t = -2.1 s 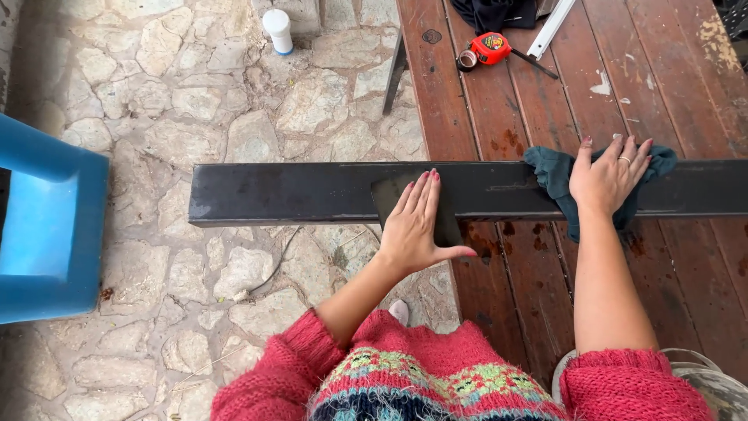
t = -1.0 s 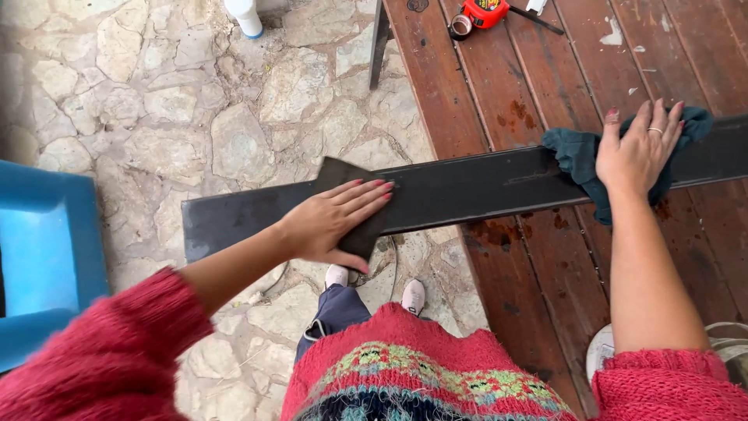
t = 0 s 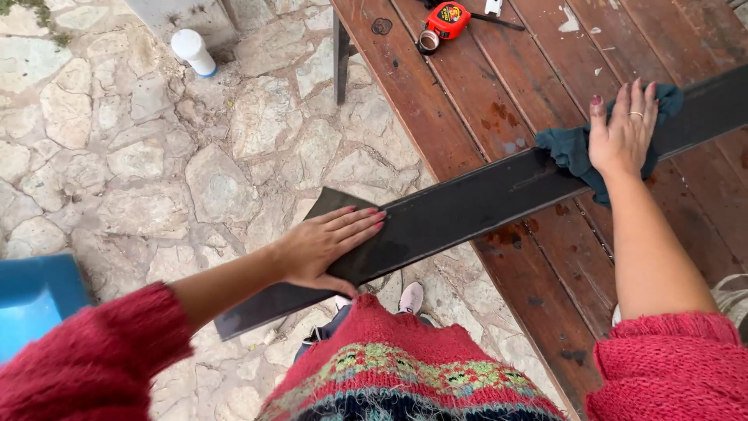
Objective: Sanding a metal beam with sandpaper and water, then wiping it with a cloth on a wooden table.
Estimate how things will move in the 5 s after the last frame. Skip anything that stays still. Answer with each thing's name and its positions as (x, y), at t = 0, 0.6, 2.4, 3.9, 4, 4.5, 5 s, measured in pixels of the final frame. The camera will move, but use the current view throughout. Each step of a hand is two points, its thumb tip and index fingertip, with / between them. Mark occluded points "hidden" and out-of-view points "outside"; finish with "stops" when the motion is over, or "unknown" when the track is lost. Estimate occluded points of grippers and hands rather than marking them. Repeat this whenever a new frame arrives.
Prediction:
dark sandpaper sheet: (341, 234) (478, 198) (462, 201) (434, 226) (371, 255) (408, 224) (466, 248)
left hand: (363, 295)/(390, 223) (491, 251)/(517, 182) (493, 242)/(509, 178) (496, 247)/(443, 194) (439, 251)/(372, 211) (477, 231)/(403, 194) (520, 264)/(453, 205)

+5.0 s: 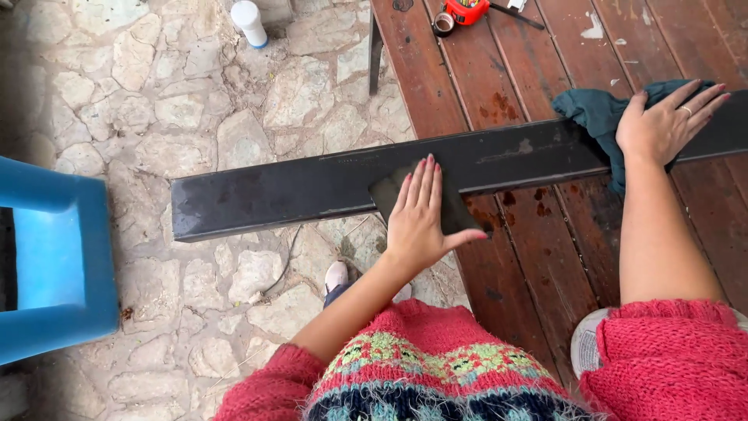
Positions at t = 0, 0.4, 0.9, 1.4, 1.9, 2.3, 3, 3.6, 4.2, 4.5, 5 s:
dark sandpaper sheet: (424, 206) (407, 206) (361, 196) (352, 186) (431, 207) (421, 210) (419, 184) (437, 187) (373, 194) (422, 197) (419, 188)
left hand: (473, 231)/(422, 162) (459, 234)/(407, 167) (425, 215)/(375, 158) (418, 207)/(366, 151) (471, 252)/(446, 171) (466, 252)/(439, 174) (500, 230)/(452, 154) (513, 250)/(479, 166) (454, 232)/(409, 163) (494, 253)/(459, 171) (491, 239)/(454, 161)

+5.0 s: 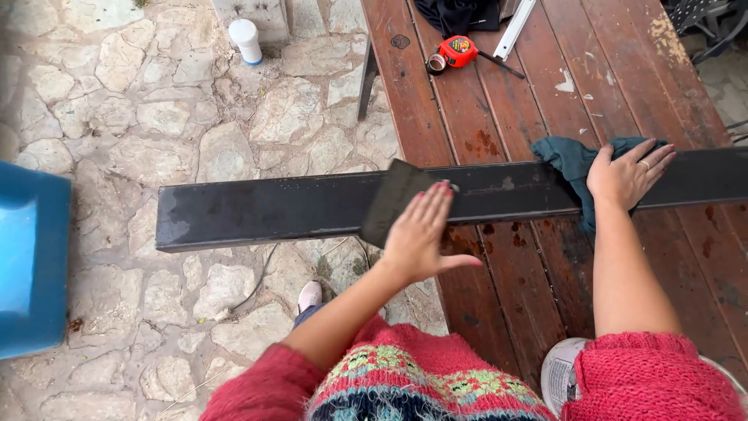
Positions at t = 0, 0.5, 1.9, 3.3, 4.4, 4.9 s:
dark sandpaper sheet: (404, 207) (405, 206) (395, 187) (454, 193) (464, 200) (368, 232)
left hand: (470, 260)/(438, 185) (479, 264)/(444, 186) (144, 188)/(173, 205) (140, 189)/(164, 201) (143, 188)/(163, 201) (140, 190)/(159, 191)
right hand: (613, 140)/(660, 138) (614, 138)/(660, 137) (345, 185)/(403, 160) (395, 195)/(445, 164) (399, 185)/(460, 163) (321, 243)/(378, 197)

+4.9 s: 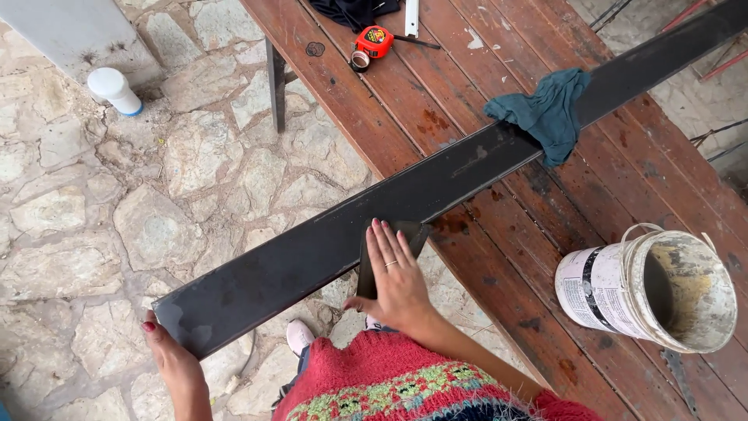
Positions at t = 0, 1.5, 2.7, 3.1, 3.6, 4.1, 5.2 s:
dark sandpaper sheet: (392, 257) (311, 258) (346, 259) (340, 264) (328, 276) (369, 248) (359, 261)
left hand: (143, 328)/(147, 314) (133, 333)/(105, 311) (159, 302)/(157, 280) (156, 303)/(160, 279) (155, 303)/(162, 279) (145, 305)/(162, 281) (145, 304)/(159, 282)
right hand: (354, 288)/(383, 220) (254, 300)/(291, 224) (283, 288)/(317, 226) (283, 280)/(313, 227) (274, 309)/(299, 238) (309, 278)/(333, 214) (309, 308)/(315, 241)

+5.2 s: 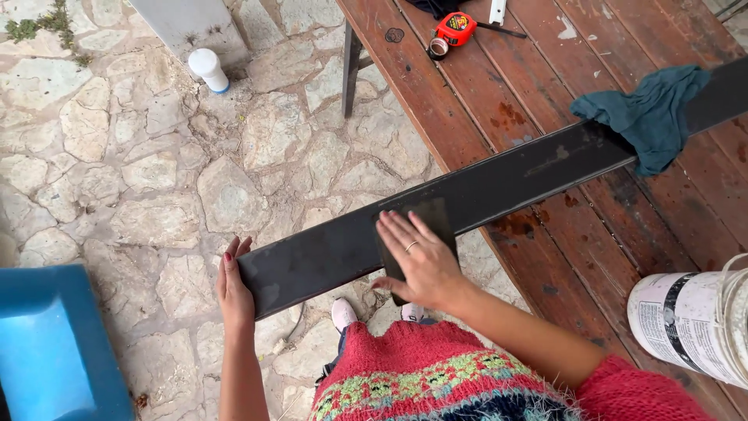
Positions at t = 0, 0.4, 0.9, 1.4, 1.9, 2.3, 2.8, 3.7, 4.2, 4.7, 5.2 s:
dark sandpaper sheet: (418, 246) (426, 221) (436, 225) (423, 244) (424, 230) (432, 230) (427, 243) (419, 224) (457, 223) (432, 240) (465, 224)
right hand: (365, 284)/(377, 221) (372, 262)/(389, 199) (384, 268)/(397, 200) (377, 308)/(378, 231) (365, 295)/(373, 216) (378, 289)/(390, 215) (375, 301)/(381, 229) (360, 264)/(373, 208) (394, 257)/(407, 206) (375, 265)/(388, 216) (404, 236)/(419, 197)

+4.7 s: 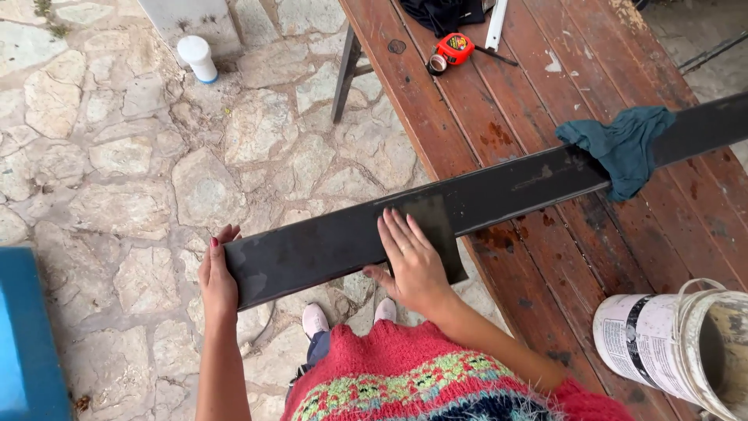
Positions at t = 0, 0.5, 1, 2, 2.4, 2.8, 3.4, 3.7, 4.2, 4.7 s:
dark sandpaper sheet: (423, 241) (456, 228) (429, 243) (455, 236) (475, 220) (474, 214) (492, 227) (472, 241) (514, 222) (534, 207)
right hand: (365, 261)/(382, 214) (396, 235)/(413, 198) (373, 246)/(394, 207) (403, 239)/(420, 203) (418, 221)/(441, 188) (420, 214)/(442, 182) (438, 231)/(455, 193) (421, 253)/(446, 204) (455, 222)/(483, 185) (473, 205)/(502, 174)

